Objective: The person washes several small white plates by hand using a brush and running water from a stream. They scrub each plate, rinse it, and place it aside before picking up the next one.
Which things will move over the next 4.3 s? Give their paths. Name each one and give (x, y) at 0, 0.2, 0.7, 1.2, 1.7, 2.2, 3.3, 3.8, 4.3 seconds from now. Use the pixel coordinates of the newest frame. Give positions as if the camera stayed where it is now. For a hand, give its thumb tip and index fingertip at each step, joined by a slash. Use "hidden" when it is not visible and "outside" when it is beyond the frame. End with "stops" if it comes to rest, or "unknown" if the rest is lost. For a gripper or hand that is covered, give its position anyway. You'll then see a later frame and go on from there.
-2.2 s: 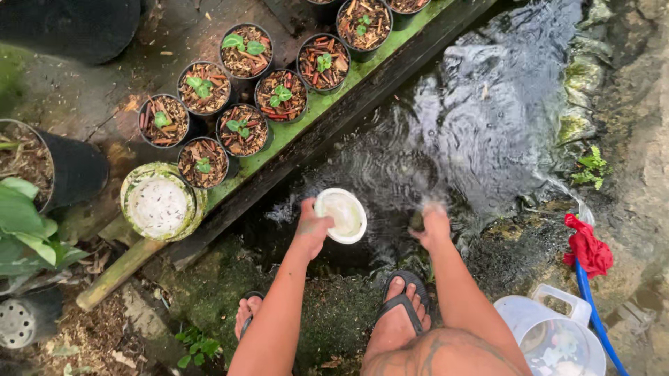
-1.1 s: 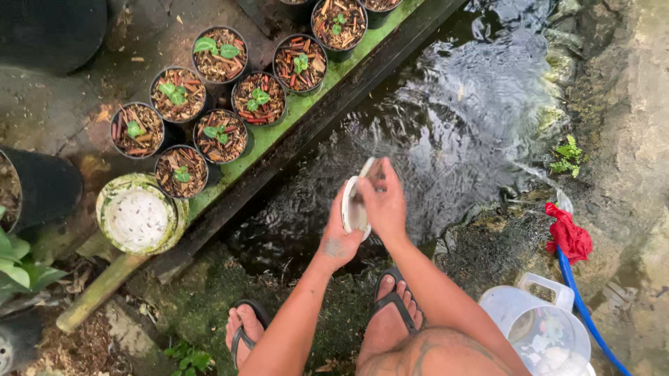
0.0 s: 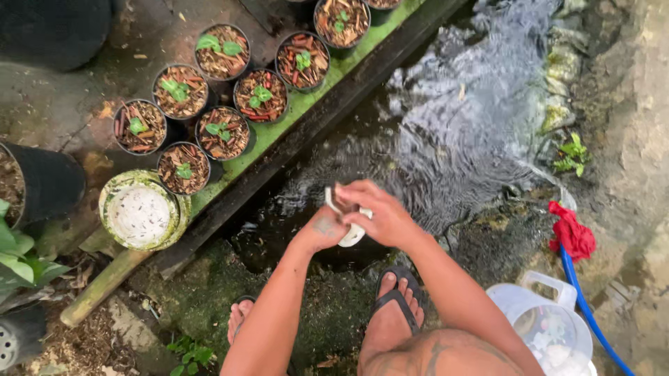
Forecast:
small white plate: (346, 219) (352, 218) (350, 222) (341, 209) (348, 213) (345, 225) outside outside hidden
scrub brush: (341, 198) (372, 180) (378, 191) (427, 202) (368, 180) (339, 212) outside outside hidden
left hand: (349, 224)/(359, 198) (339, 224)/(342, 195) (339, 203)/(338, 197) (334, 221)/(329, 195) (333, 226)/(346, 200) (344, 221)/(353, 204) (342, 221)/(358, 211) (348, 225)/(364, 214) (170, 180)/(166, 164)
right hand: (353, 209)/(348, 180) (376, 189)/(373, 166) (368, 200)/(378, 175) (423, 188)/(419, 190) (364, 199)/(352, 182) (361, 210)/(349, 203) outside outside (437, 310)/(450, 306)

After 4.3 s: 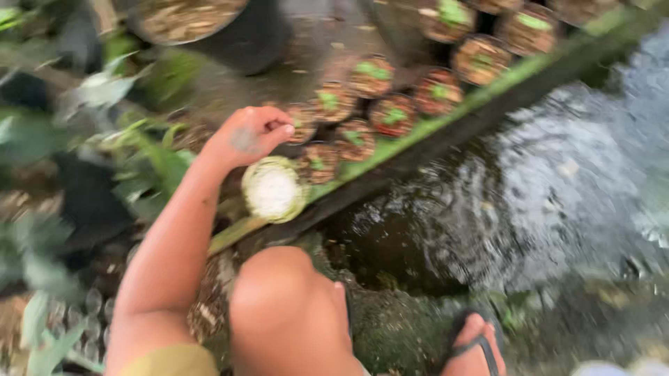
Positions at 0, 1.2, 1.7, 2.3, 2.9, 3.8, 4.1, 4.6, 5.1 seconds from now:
scrub brush: hidden hidden (589, 323) (471, 218) (384, 212) (468, 253) (419, 202) (380, 205) (385, 200)
small white plate with algae-stained rim: (273, 190) (252, 205) (313, 193) (390, 217) (386, 207) (374, 220) (388, 226) (396, 218) (381, 209)
left hand: (290, 135)/(289, 127) (237, 204)/(236, 194) (296, 211)/(286, 203) (376, 226)/(373, 220) (377, 215)/(386, 197) (365, 215)/(362, 213) (375, 227)/(371, 208) (381, 230)/(385, 205) (378, 224)/(381, 197)
right hand: (482, 346)/(498, 348) (453, 306)/(463, 295) (545, 320)/(545, 289) (469, 209)/(470, 207) (393, 211)/(394, 212) (472, 237)/(475, 235) (424, 212)/(431, 198) (381, 203)/(383, 202) (384, 201)/(385, 185)

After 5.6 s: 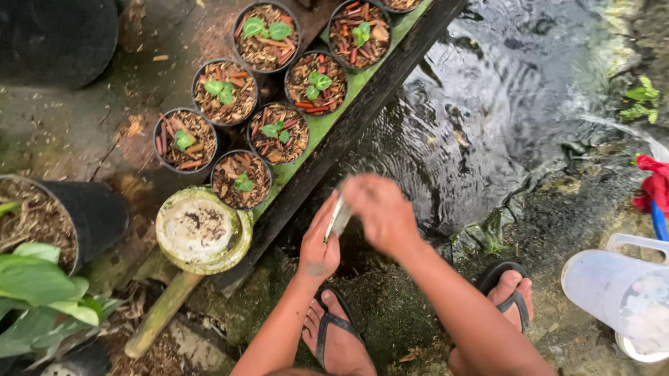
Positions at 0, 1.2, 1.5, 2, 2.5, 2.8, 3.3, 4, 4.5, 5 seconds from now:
scrub brush: (347, 193) (356, 183) (351, 188) (441, 194) (369, 195) (451, 197) (363, 192) (353, 220) (352, 203) (408, 179)
left hand: (332, 231)/(340, 203) (336, 226)/(344, 196) (330, 226)/(344, 198) (335, 209)/(331, 189) (334, 211)/(332, 198) (323, 224)/(324, 204) (328, 232)/(333, 197) (343, 227)/(342, 200) (343, 220)/(351, 194) (338, 219)/(339, 195)
right hand: (365, 200)/(352, 188) (357, 204)/(344, 191) (362, 204)/(348, 190) (441, 189)/(441, 183) (381, 200)/(379, 185) (445, 195)/(450, 189) (359, 202)/(356, 182) (361, 211)/(351, 201) (364, 202)/(349, 196) (395, 189)/(392, 181)

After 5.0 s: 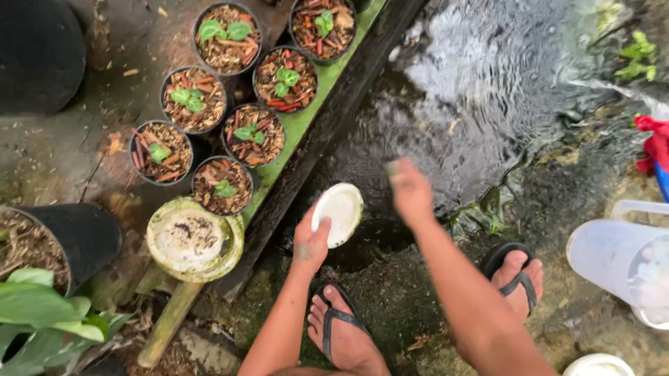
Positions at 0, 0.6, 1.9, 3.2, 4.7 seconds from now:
scrub brush: (394, 171) (337, 207) (346, 175) (348, 195) (340, 191)
left hand: (328, 219)/(327, 195) (331, 215)/(329, 199) (327, 219)/(332, 196) (344, 225)/(334, 196) (330, 216)/(333, 188)
right hand: (382, 182)/(378, 175) (349, 212)/(342, 200) (348, 197)/(334, 186) (355, 198)/(349, 178) (347, 204)/(336, 191)

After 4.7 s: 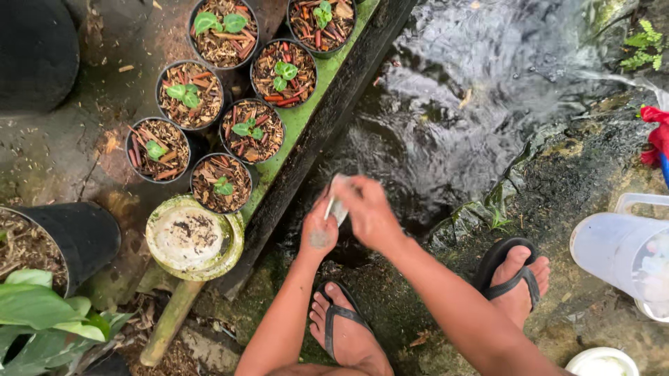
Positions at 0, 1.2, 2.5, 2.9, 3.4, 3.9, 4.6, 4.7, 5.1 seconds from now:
scrub brush: (341, 188) (332, 208) (395, 180) (366, 180) (325, 202) (323, 196) (348, 170) (326, 199) (339, 190)
left hand: (331, 212)/(334, 184) (333, 223)/(332, 194) (335, 216)/(326, 196) (340, 228)/(329, 190) (338, 219)/(329, 186) (338, 219)/(326, 182) (324, 219)/(330, 188) (325, 218)/(332, 190) (329, 216)/(334, 184)
right hand: (348, 201)/(336, 188) (339, 201)/(336, 196) (406, 174)/(399, 166) (368, 185)/(367, 170) (339, 206)/(326, 192) (335, 205)/(332, 181) (361, 190)/(340, 179) (355, 201)/(334, 200) (360, 205)/(338, 205)

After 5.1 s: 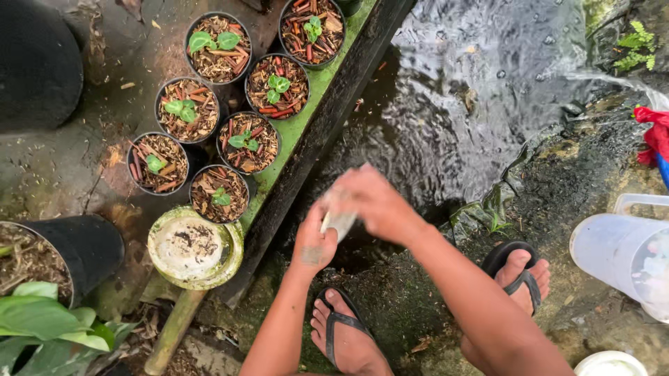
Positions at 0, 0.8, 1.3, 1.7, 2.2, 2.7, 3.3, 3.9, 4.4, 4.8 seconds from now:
scrub brush: (337, 198) (353, 185) (415, 192) (356, 178) (330, 210) (364, 201) (374, 201) (373, 199) stops
small white plate with algae-stained rim: (339, 216) (336, 214) (325, 201) (344, 210) (344, 199) (335, 200) (339, 205) (336, 196) stops
left hand: (330, 225)/(332, 193) (328, 218)/(314, 181) (308, 209)/(301, 197) (348, 228)/(324, 201) (341, 230)/(335, 188) (343, 221)/(332, 183) (353, 237)/(340, 199) (354, 228)/(351, 224) (350, 225)/(347, 221) (344, 223)/(342, 220)
right hand: (359, 213)/(336, 213) (358, 202)/(344, 192) (416, 185)/(415, 179) (362, 193)/(358, 172) (350, 209)/(331, 199) (350, 208)/(352, 181) (354, 212)/(355, 183) (356, 207)/(356, 179) stops

